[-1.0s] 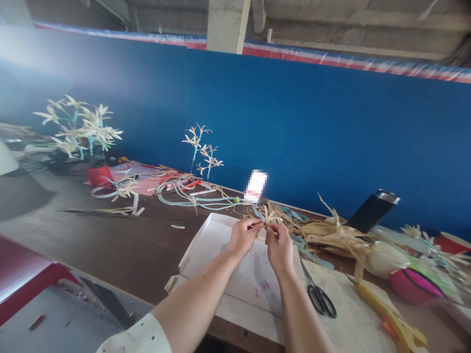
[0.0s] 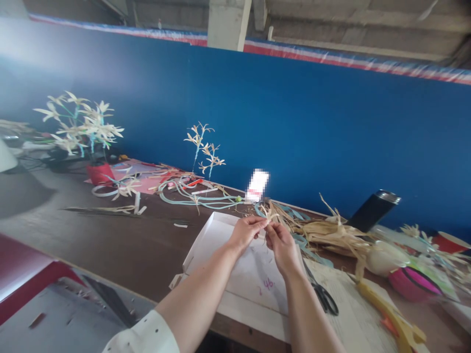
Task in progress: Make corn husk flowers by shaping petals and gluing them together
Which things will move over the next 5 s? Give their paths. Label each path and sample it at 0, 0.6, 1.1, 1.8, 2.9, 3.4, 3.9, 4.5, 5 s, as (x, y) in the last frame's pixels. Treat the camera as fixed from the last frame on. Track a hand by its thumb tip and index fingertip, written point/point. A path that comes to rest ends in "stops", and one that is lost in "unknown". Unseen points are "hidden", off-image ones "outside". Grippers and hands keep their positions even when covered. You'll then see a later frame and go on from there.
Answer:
small corn husk flower: (269, 219) (270, 219) (268, 220) (269, 221) (254, 206) (247, 202) (248, 202) (249, 201) (257, 208)
corn husk petal: hidden hidden hidden hidden hidden hidden (255, 233) (262, 236) (276, 224)
left hand: (269, 221)/(269, 222) (271, 225)/(270, 224) (270, 225)/(268, 227) (272, 227)/(271, 228) (255, 211)/(255, 212) (249, 206)/(249, 206) (249, 206)/(249, 206) (251, 207)/(250, 208) (260, 213)/(259, 215)
right hand: (269, 224)/(268, 227) (271, 227)/(272, 218) (270, 228)/(270, 216) (271, 230)/(269, 216) (286, 223)/(287, 225) (265, 235)/(264, 234) (260, 234)/(256, 232) (266, 235)/(265, 238) (277, 226)/(278, 227)

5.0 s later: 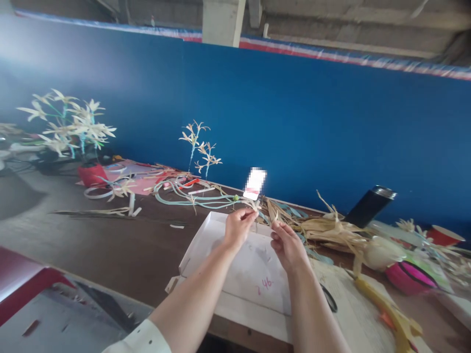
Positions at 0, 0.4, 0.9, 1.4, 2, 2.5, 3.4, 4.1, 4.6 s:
small corn husk flower: (255, 207) (263, 215) (264, 215) (259, 211) (259, 211) (260, 212) (266, 218) stops
corn husk petal: (274, 223) (275, 223) (270, 222) (264, 223) (262, 223) (265, 222) (279, 220) stops
left hand: (258, 212)/(257, 213) (266, 220)/(264, 221) (266, 220)/(265, 221) (261, 216)/(259, 215) (261, 216)/(259, 217) (261, 218)/(260, 217) (267, 225)/(267, 225) stops
right hand: (275, 224)/(276, 225) (280, 223)/(279, 224) (272, 223)/(272, 224) (270, 227)/(268, 225) (264, 228)/(263, 228) (266, 226)/(265, 226) (275, 222)/(274, 221) stops

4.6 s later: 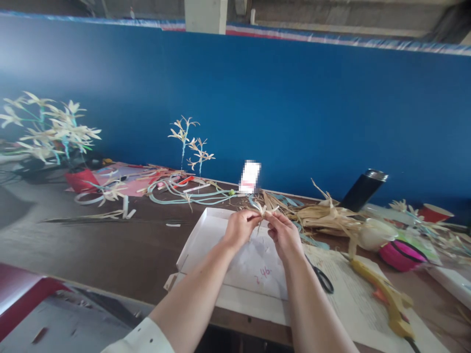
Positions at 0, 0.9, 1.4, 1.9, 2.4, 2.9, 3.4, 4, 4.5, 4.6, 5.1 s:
yellow hot glue gun: (383, 289) (383, 289) (406, 289) (432, 289) (326, 248) (306, 245) (298, 242) stops
right hand: (268, 214)/(267, 215) (314, 222)/(316, 219) unknown

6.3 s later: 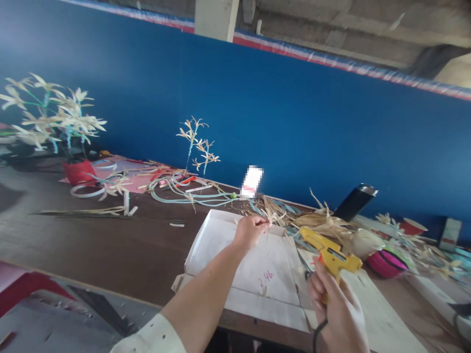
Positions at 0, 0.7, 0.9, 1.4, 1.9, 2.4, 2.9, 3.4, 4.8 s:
yellow hot glue gun: (331, 256) (404, 305) (411, 308) (393, 303) stops
right hand: (317, 266)/(317, 268) (394, 309)/(397, 309) (395, 311)/(399, 312) (386, 301)/(385, 300) (397, 312)/(411, 316) (289, 221)/(288, 220) (272, 224)/(270, 223) (273, 224)/(270, 226) (273, 224)/(270, 229)

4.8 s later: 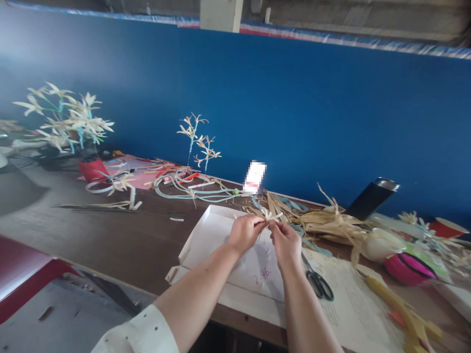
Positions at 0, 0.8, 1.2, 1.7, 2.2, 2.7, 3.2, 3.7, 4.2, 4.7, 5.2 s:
right hand: (271, 221)/(269, 226) (271, 223)/(269, 226) (271, 223)/(269, 224) (270, 222)/(267, 225) (270, 221)/(268, 222) (271, 222)/(279, 216) (287, 219)/(288, 213) (281, 218)/(290, 210) (280, 219)/(289, 209) (280, 219)/(288, 209) (287, 218)/(294, 211)

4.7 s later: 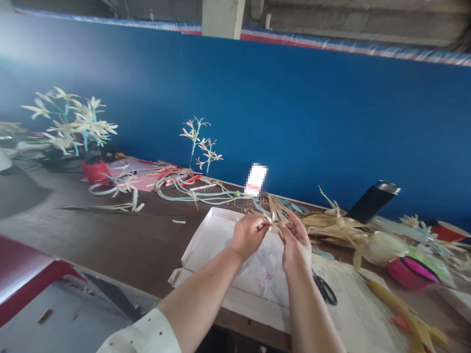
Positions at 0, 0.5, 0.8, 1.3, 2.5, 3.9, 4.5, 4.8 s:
small corn husk flower: (272, 222) (271, 221) (271, 222) (273, 222) (278, 212) (274, 212) (267, 215) (268, 217)
left hand: (268, 226)/(270, 227) (267, 224)/(269, 225) (268, 223)/(269, 224) (269, 223)/(270, 226) (275, 224)/(274, 218) (257, 209)/(257, 208) (274, 221)/(274, 222) (276, 222)/(275, 224)
right hand: (282, 222)/(290, 211) (289, 221)/(296, 213) (301, 225)/(303, 227) (283, 226)/(285, 223) (272, 224)/(269, 224) (268, 224)/(265, 223) (267, 226)/(264, 228) (268, 225)/(266, 234)

